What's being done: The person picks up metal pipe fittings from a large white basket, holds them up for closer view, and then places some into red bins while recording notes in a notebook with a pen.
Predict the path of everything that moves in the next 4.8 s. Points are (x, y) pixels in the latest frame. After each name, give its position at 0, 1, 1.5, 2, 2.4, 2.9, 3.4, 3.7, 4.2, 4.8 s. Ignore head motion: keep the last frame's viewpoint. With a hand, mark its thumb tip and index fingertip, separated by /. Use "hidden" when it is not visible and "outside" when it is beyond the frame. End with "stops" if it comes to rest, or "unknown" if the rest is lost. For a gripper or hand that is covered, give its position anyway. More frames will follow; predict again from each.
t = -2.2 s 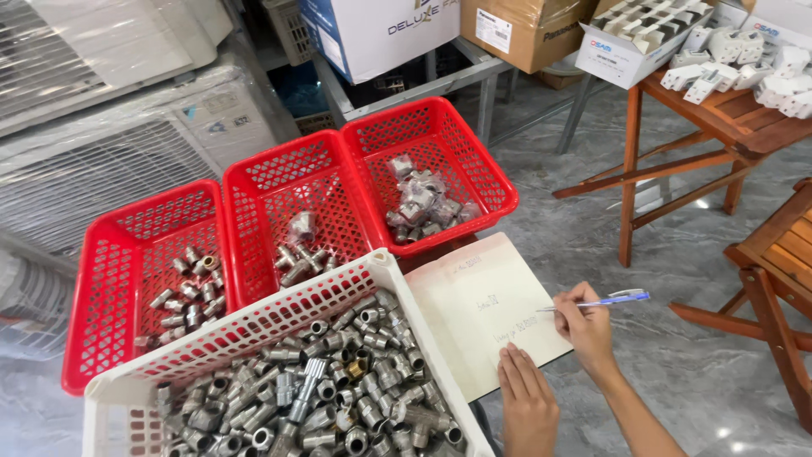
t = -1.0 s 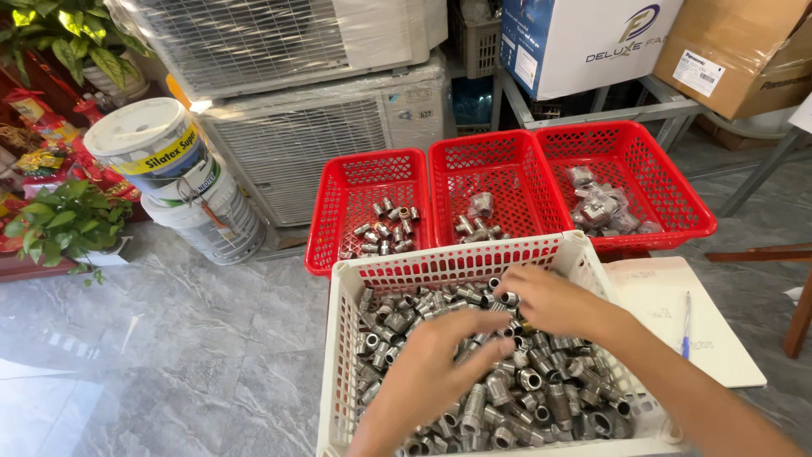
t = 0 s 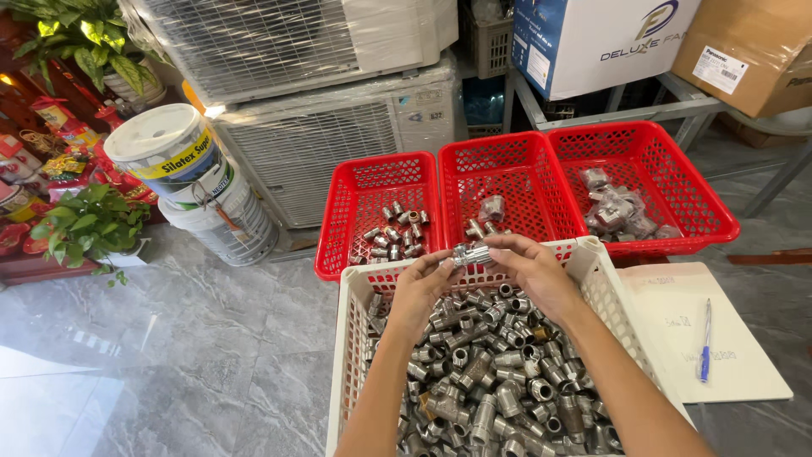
shiny chrome pipe fitting: (472, 255) (486, 263) (496, 261) (488, 259) (483, 260) (478, 256) (486, 257) (500, 261) (526, 224) (539, 206)
left hand: (452, 262)/(452, 252) (479, 281)/(470, 268) (487, 290)/(478, 272) (472, 282)/(463, 264) (453, 266)/(457, 261) (449, 269)/(446, 256) (447, 263)/(453, 263) (463, 267)/(470, 261) (460, 265)/(467, 256) (466, 278)/(464, 271)
right hand: (492, 255)/(486, 240) (496, 253)/(488, 244) (497, 250)/(493, 234) (493, 249)/(486, 232) (497, 249)/(492, 236) (505, 242)/(488, 251) (498, 249)/(491, 253) (501, 255)/(487, 265) (538, 228)/(541, 232) (514, 248)/(511, 243)

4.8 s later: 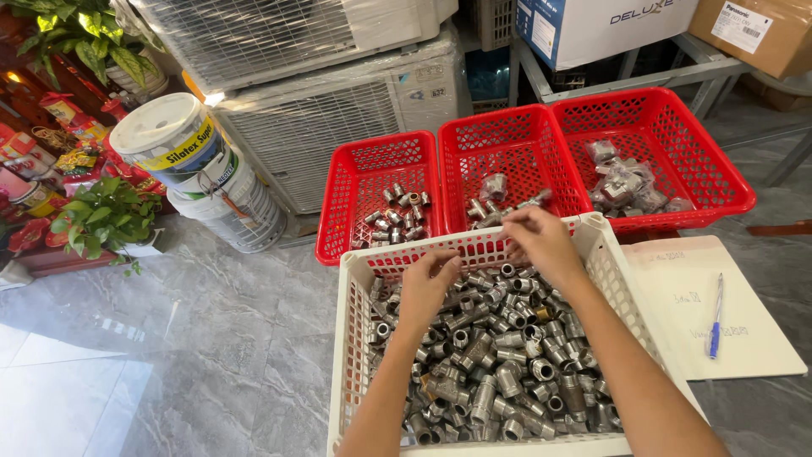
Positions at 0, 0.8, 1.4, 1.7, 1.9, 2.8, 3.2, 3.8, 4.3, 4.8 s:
steel tee pipe fitting: hidden (467, 267) (465, 242) (463, 240) (471, 241) (479, 255) (477, 241) stops
left hand: (460, 262)/(459, 255) (467, 271)/(464, 262) (454, 254)/(446, 237) (452, 251)/(443, 238) (461, 252)/(451, 244) (464, 256)/(465, 258) (461, 256)/(460, 253) (459, 257)/(455, 250) (456, 253)/(455, 248) (476, 264)/(466, 250)
right hand: (509, 229)/(506, 224) (472, 274)/(471, 267) (485, 243)/(483, 230) (489, 239)/(485, 229) (495, 234)/(491, 229) (500, 254)/(496, 251) (492, 233)/(489, 235) (493, 242)/(490, 240) (494, 239)/(492, 237) (492, 243)/(487, 243)

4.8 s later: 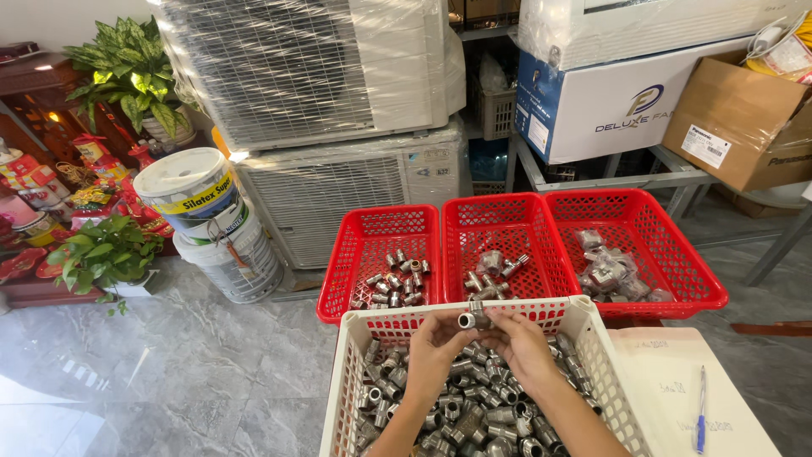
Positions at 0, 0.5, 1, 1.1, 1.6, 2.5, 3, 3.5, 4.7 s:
steel tee pipe fitting: (475, 317) (472, 321) (478, 321) (476, 321) (482, 320) (491, 331) (483, 326) (464, 321) hidden
left hand: (476, 336)/(467, 321) (470, 330)/(463, 311) (459, 322)/(461, 333) (456, 320)/(461, 342) (469, 331)/(472, 320) (492, 358)/(489, 342) (486, 355)/(472, 334) (467, 340)/(455, 319) (432, 326)/(429, 322)
right hand: (491, 317)/(486, 317) (488, 317)/(483, 319) (494, 314)/(491, 326) (491, 314)/(489, 325) (499, 311)/(493, 319) (494, 312)/(493, 319) (488, 307)/(475, 303) (482, 313)/(471, 308) (503, 281)/(501, 275)

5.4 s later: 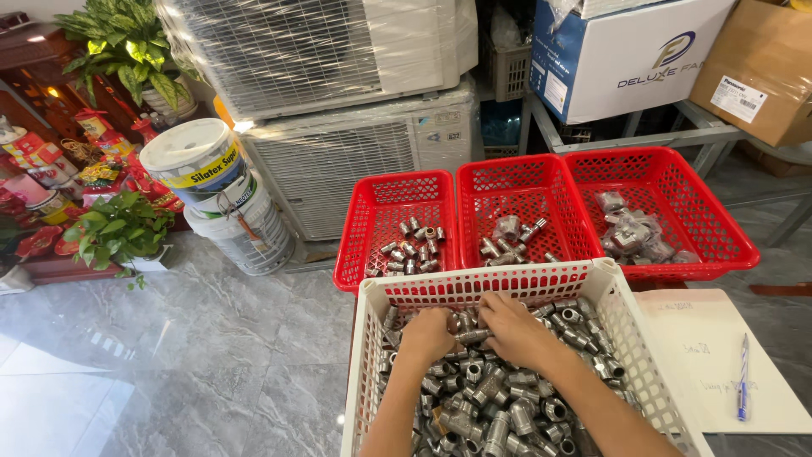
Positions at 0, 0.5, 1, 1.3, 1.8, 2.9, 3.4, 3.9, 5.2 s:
steel tee pipe fitting: (471, 334) (484, 275) (490, 270) (489, 272) (491, 269) (492, 281) (487, 275) (494, 275) (530, 257)
left hand: (456, 344)/(454, 336) (475, 295)/(463, 276) (467, 283)/(462, 269) (464, 282)/(461, 271) (466, 282)/(462, 268) (495, 291)/(482, 275) (457, 277)/(461, 273) (465, 281)/(480, 299) (474, 283)/(486, 308)
right hand: (490, 348)/(491, 332) (501, 289)/(504, 266) (516, 269)/(509, 261) (514, 271)/(506, 259) (517, 267)/(511, 246) (492, 293)/(480, 288) (514, 275)/(496, 271) (509, 274)/(499, 263) (539, 253)/(539, 261)

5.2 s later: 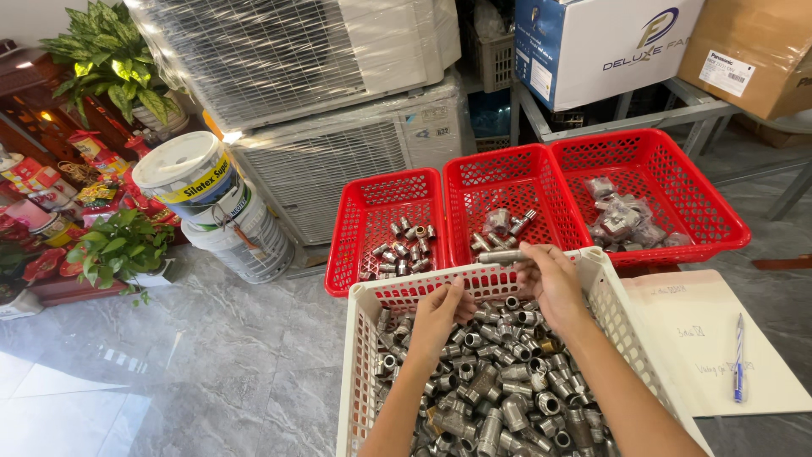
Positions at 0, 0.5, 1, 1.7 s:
steel tee pipe fitting: (502, 256) (531, 223) stops
left hand: (461, 281)/(475, 305) (458, 282)/(470, 303) (441, 276)/(454, 298) (455, 287)/(463, 303)
right hand: (526, 246)/(527, 254) (511, 256)/(510, 249) (512, 385)/(481, 383) (505, 396)/(493, 379)

